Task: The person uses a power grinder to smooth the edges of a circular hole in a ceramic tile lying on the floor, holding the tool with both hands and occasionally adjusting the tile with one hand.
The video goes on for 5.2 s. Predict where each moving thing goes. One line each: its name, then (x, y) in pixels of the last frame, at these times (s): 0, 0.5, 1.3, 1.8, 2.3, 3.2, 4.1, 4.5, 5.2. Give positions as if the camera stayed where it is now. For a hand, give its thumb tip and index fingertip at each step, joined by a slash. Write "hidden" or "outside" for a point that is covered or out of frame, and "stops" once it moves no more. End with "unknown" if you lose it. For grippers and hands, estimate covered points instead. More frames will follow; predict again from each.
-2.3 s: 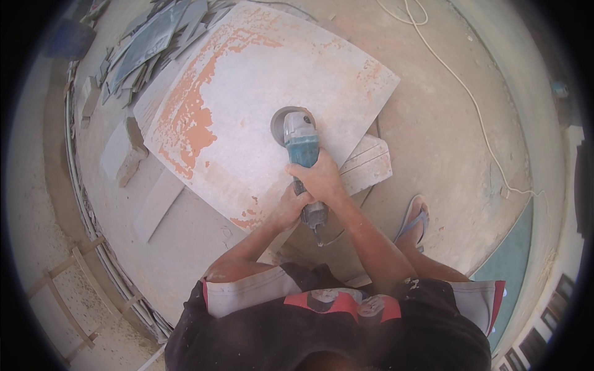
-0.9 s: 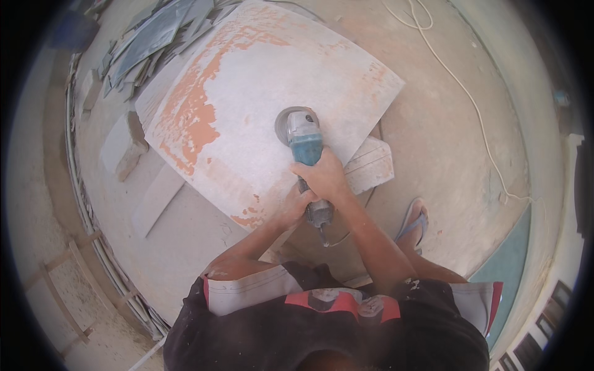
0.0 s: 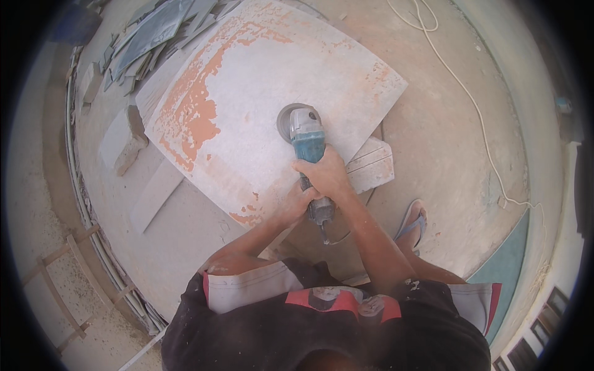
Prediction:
teal angle grinder: (311, 160) (311, 159) (310, 159) (309, 161) (309, 158) (316, 160) (324, 154) stops
left hand: (322, 193)/(327, 178) (323, 191)/(328, 178) (318, 191)/(325, 181) (317, 192)/(323, 182) (321, 189)/(330, 180) (328, 190)/(334, 183) (342, 181)/(351, 174) (345, 180)/(354, 173) (347, 177)/(356, 173)

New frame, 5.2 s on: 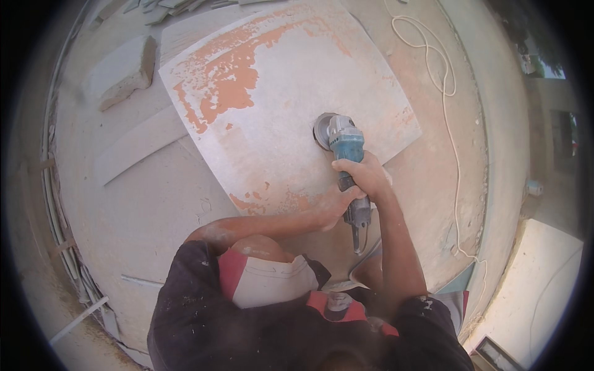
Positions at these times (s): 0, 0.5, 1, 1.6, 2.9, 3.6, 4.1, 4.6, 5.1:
teal angle grinder: (349, 163) (355, 163) (355, 161) (352, 159) (353, 162) (338, 171) (329, 166) (331, 160) (331, 160)
left hand: (363, 192)/(366, 191) (366, 191)/(369, 191) (368, 189)/(372, 190) (366, 186)/(370, 187) (367, 192)/(370, 190) (342, 207)/(347, 203) (332, 198)/(334, 189) (334, 193)/(336, 186) (336, 191)/(336, 185)
right hand: (337, 163)/(345, 165) (342, 164)/(349, 163) (342, 161)/(349, 164) (341, 161)/(346, 164) (342, 165)/(348, 163) (328, 175)/(342, 165) (320, 168)/(332, 162) (324, 162)/(332, 160) (325, 162)/(330, 160)

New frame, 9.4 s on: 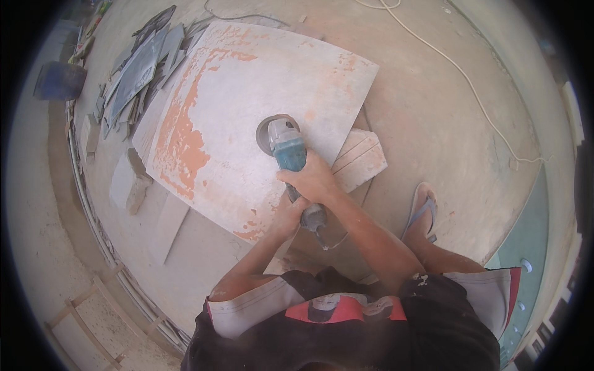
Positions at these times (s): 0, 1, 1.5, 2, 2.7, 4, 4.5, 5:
teal angle grinder: (294, 167) (294, 167) (291, 170) (295, 168) (295, 163) (305, 160) (306, 157) (312, 157)
left hand: (309, 196)/(312, 186) (310, 197)/(312, 185) (308, 200)/(310, 188) (309, 197)/(314, 186) (312, 192)/(317, 182) (323, 188)/(329, 179) (327, 187)/(333, 178) (339, 183)/(347, 176)
right hand: (282, 174)/(298, 162) (283, 173)/(297, 163) (278, 176)/(293, 163) (282, 174)/(301, 160) (283, 171)/(300, 161) (292, 167)/(306, 158) (290, 167)/(305, 157) (294, 166)/(311, 155)

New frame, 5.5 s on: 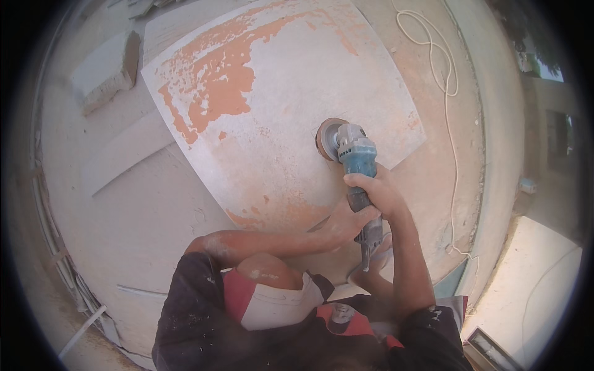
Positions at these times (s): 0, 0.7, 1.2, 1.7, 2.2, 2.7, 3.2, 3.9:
left hand: (376, 210)/(378, 204) (378, 208)/(381, 201) (381, 211)/(381, 205) (390, 206)/(391, 203) stops
right hand: (349, 176)/(353, 175) (350, 175)/(354, 172) (355, 178)/(357, 173) (360, 171)/(361, 170) stops

